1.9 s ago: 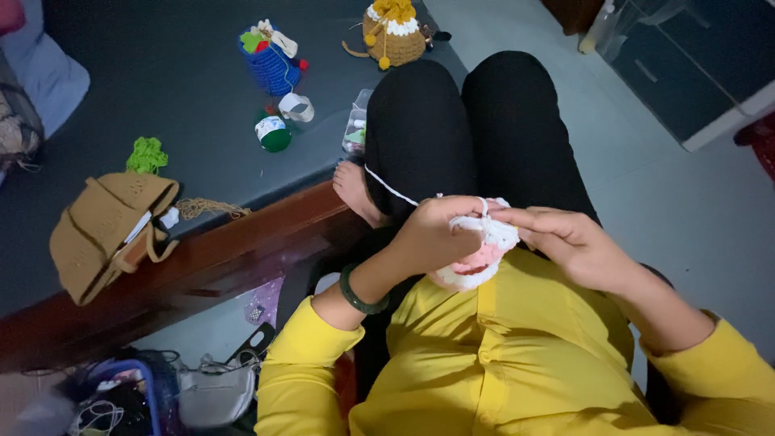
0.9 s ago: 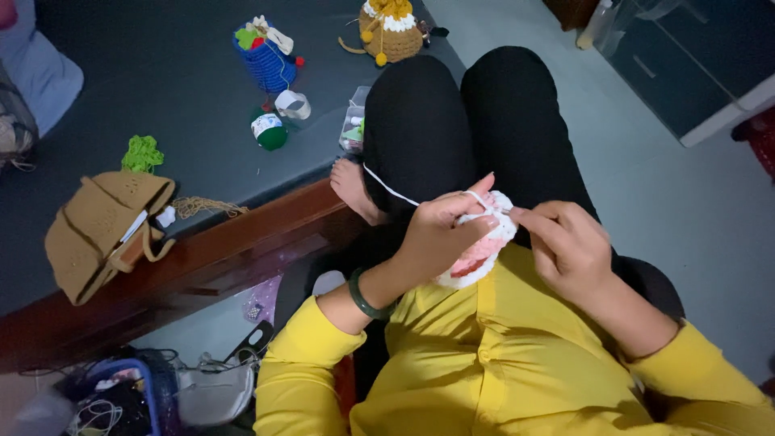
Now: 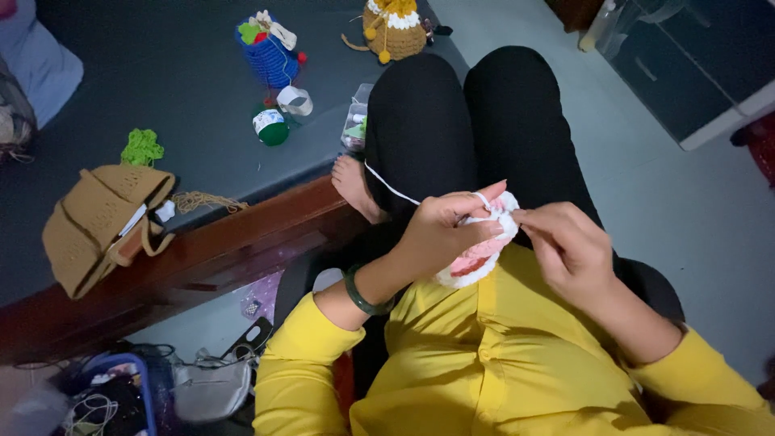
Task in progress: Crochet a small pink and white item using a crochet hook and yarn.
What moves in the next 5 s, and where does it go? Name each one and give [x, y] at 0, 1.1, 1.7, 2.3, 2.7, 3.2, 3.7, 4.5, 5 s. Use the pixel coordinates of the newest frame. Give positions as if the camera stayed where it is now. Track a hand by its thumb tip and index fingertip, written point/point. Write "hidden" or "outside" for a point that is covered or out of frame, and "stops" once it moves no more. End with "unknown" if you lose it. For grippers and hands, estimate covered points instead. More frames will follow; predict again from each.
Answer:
pink and white crochet piece: [482, 245] [492, 243] [485, 247] [494, 242] [493, 236] [488, 236] [489, 229] [492, 244] [488, 239]
yellow-handled crochet hook: [513, 216] hidden [542, 217] [521, 225] [527, 217] [550, 216] [520, 210] [534, 225] [514, 213]
left hand: [505, 231]/[496, 222] [482, 234]/[472, 236] [488, 236]/[492, 233] [477, 241]/[495, 241] [484, 225]/[503, 202] [480, 222]/[497, 222] [496, 220]/[497, 210] [497, 240]/[490, 244] [489, 220]/[498, 180]
right hand: [526, 223]/[515, 211] [537, 238]/[500, 218] [553, 223]/[515, 208] [535, 240]/[502, 219] [535, 224]/[513, 199] [584, 211]/[523, 217] [523, 215]/[509, 197] [544, 230]/[511, 216] [540, 219]/[499, 202]

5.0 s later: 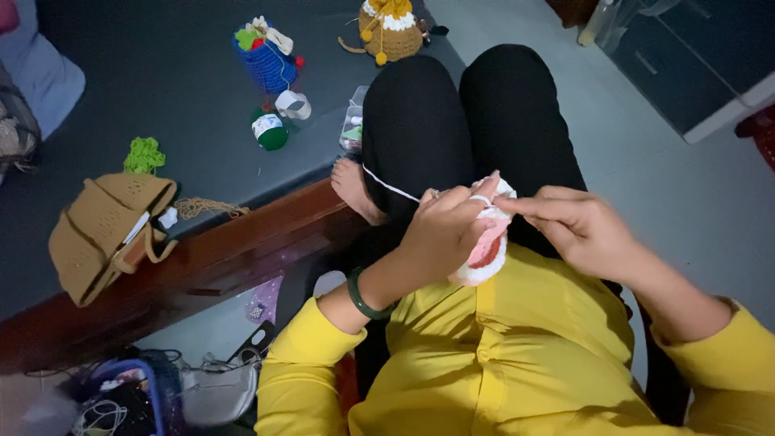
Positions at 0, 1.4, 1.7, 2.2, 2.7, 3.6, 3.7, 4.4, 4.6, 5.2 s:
pink and white crochet piece: [488, 239] [491, 223] [491, 233] [490, 239] [485, 240] [487, 238] [485, 245] [481, 257] stops
yellow-handled crochet hook: [513, 212] hidden [543, 219] [530, 214] [515, 208] [515, 205] [519, 207] [523, 221] [516, 221] [515, 222]
left hand: [489, 219]/[497, 179] [497, 225]/[488, 218] [480, 225]/[490, 222] [481, 236]/[452, 238] [483, 230]/[500, 222] [492, 214]/[487, 163] [486, 216]/[483, 178] [481, 232]/[478, 229] [484, 235]/[484, 230] [472, 235]/[508, 223]
right hand: [540, 217]/[499, 201] [533, 215]/[509, 209] [579, 221]/[511, 220] [528, 219]/[492, 204] [519, 212]/[494, 188] [517, 207]/[524, 176] [517, 210]/[519, 194] [530, 227]/[518, 217] [533, 226]/[521, 219] [543, 223]/[525, 219]

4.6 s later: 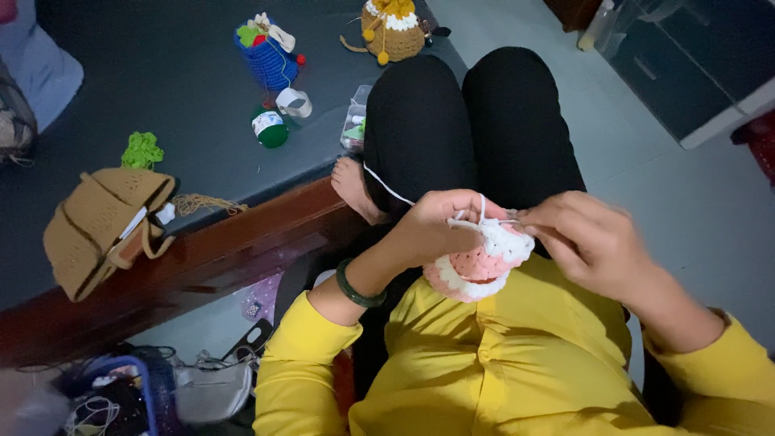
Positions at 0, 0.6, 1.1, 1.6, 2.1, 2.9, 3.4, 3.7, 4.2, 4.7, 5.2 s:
yellow-handled crochet hook: [517, 222] [516, 223] [523, 232] [528, 233] [523, 240] [518, 225] [552, 219] [529, 237] [521, 227] [525, 243] [522, 233]
left hand: [485, 235]/[485, 231] [473, 236]/[509, 224] [469, 247]/[501, 237] [471, 248]/[467, 240] [469, 252]/[466, 248] [490, 236]/[501, 218] [487, 247]/[486, 237] [487, 257]/[496, 238] [474, 250]/[490, 234] [472, 264]/[482, 254] [476, 248]/[482, 236]
right hand: [535, 227]/[522, 220] [545, 224]/[527, 220] [552, 230]/[533, 230] [533, 235]/[521, 232] [542, 240]/[527, 238] [527, 237]/[501, 215] [561, 219]/[525, 222] [547, 241]/[520, 236] [540, 232]/[520, 225] [566, 231]/[531, 239] [529, 241]/[494, 215]

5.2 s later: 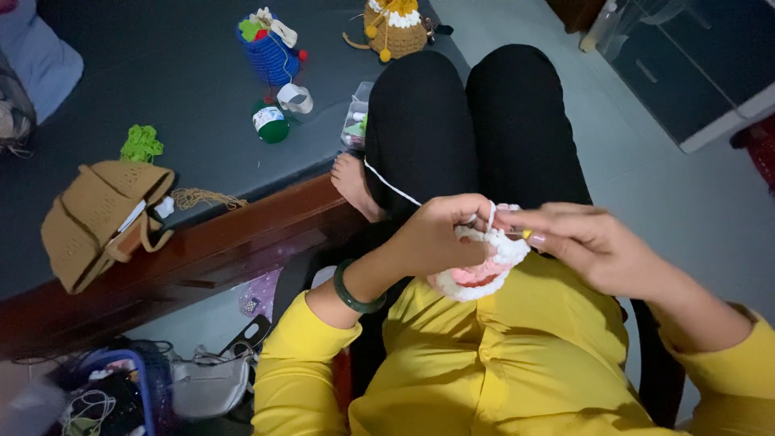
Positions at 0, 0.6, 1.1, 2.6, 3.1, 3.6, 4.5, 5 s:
pink and white crochet piece: [486, 258] [482, 253] [483, 236] [486, 252] [484, 253] [484, 249] [495, 224] [488, 229]
yellow-handled crochet hook: [526, 234] [517, 225] [504, 206] [513, 232] [511, 241] [514, 222] [529, 201] [526, 207]
left hand: [479, 248]/[486, 237] [496, 230]/[509, 209] [487, 215]/[481, 163] [498, 244]/[462, 243] [482, 251]/[462, 238] [491, 236]/[469, 235] [491, 210]/[506, 214] [478, 209]/[484, 153]
right hand: [533, 242]/[498, 215] [528, 231]/[498, 213] [518, 209]/[508, 190] [538, 239]/[514, 225] [551, 237]/[512, 238] [540, 227]/[503, 212] [535, 206]/[518, 166] [546, 216]/[514, 198]

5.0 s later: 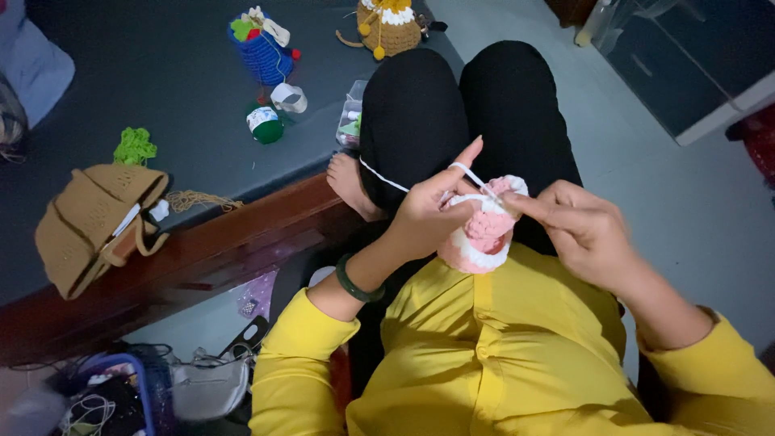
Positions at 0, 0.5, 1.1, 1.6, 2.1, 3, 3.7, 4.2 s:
pink and white crochet piece: [486, 226] [490, 226] [490, 234] [487, 242] [492, 243] [492, 230] [479, 241] [476, 240]
yellow-handled crochet hook: [523, 203] [541, 211] [539, 206] [522, 220] [515, 220] [508, 209] [517, 223] [516, 217]
left hand: [475, 207]/[480, 150] [480, 211]/[489, 210] [483, 214]/[475, 150] [493, 223]/[504, 183] [512, 224]/[516, 226] [491, 217]/[499, 178] [486, 231]/[494, 214] [485, 228]/[496, 207]
right hand: [543, 212]/[511, 195] [575, 213]/[508, 206] [546, 210]/[511, 201] [531, 223]/[503, 202] [524, 225]/[508, 193] [525, 216]/[497, 199] [547, 227]/[506, 218] [528, 221]/[503, 203]

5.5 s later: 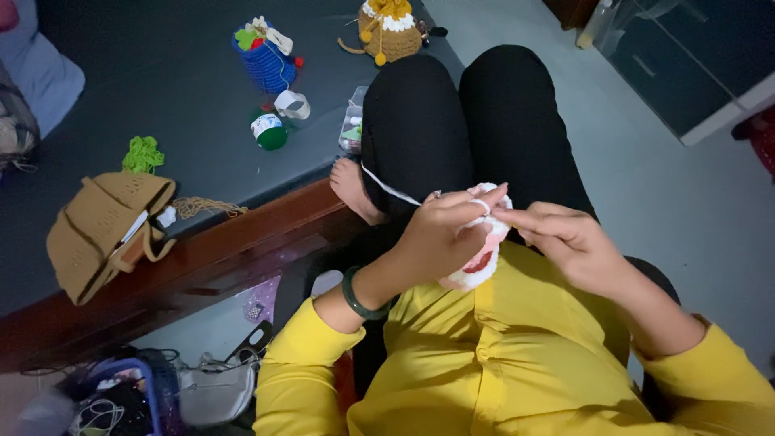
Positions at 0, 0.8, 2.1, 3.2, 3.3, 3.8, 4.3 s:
pink and white crochet piece: [484, 245] [487, 242] [483, 244] [494, 223] [495, 229] [490, 241] [490, 238]
yellow-handled crochet hook: [511, 223] [541, 218] [537, 216] [530, 202] [531, 207] [542, 222] [508, 213]
left hand: [492, 226]/[493, 223] [484, 230]/[483, 240] [475, 233]/[480, 233] [492, 222]/[503, 196] [488, 219]/[502, 182] [473, 234]/[458, 240] [486, 225]/[492, 191]
right hand: [529, 230]/[500, 213] [567, 220]/[518, 217] [549, 223]/[510, 213] [536, 209]/[518, 183] [542, 214]/[522, 193] [541, 219]/[533, 227] [521, 216]/[503, 201]

